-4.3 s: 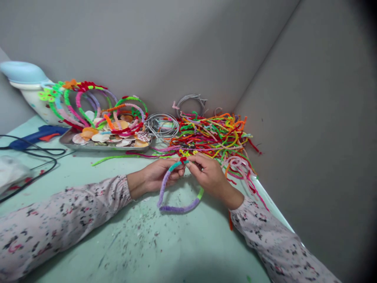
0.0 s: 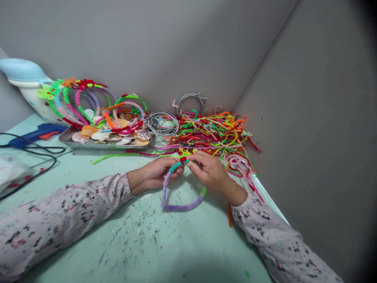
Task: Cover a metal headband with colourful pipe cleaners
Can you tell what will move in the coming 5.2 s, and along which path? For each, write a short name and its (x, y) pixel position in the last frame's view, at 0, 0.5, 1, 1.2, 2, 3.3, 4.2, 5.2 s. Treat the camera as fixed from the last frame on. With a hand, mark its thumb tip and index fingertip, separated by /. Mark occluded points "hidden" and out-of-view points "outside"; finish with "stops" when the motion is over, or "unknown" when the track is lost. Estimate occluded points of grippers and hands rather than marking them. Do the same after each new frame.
headband wrapped in purple, green and teal pipe cleaners: (184, 185) (183, 187) (181, 184) (183, 182) (185, 177) (184, 180) stops
left hand: (182, 165)/(183, 167) (186, 163)/(184, 164) (186, 162)/(184, 162) (187, 161)/(185, 163) (186, 157)/(184, 163) (184, 161)/(183, 171) stops
right hand: (189, 163)/(184, 163) (191, 163)/(188, 168) (189, 161)/(192, 170) (191, 160)/(191, 166) (194, 159)/(192, 161) (189, 161)/(186, 159) stops

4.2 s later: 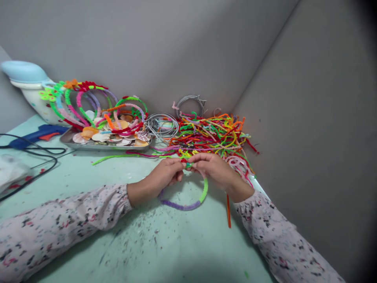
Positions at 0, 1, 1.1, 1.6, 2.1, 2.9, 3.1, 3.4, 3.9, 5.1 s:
left hand: (186, 166)/(183, 174) (184, 167)/(183, 175) (184, 166)/(182, 174) (185, 169)/(184, 171) (186, 165)/(186, 171) (185, 167)/(185, 167) (184, 168)/(184, 169) (185, 168)/(184, 168) (185, 165)/(184, 170) (184, 168)/(183, 165)

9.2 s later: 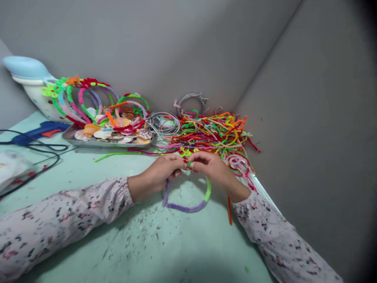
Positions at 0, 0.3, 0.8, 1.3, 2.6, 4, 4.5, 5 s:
left hand: (186, 166)/(183, 168) (187, 166)/(187, 167) (187, 165)/(188, 169) (187, 165)/(187, 168) (185, 166)/(184, 166) (185, 167)/(183, 160) (188, 168)/(185, 160) (187, 170)/(188, 160)
right hand: (192, 166)/(188, 163) (191, 164)/(189, 162) (192, 164)/(189, 162) (191, 163)/(190, 161) (190, 164)/(188, 162) (187, 167)/(186, 163) (191, 167)/(185, 168) (194, 166)/(193, 172)

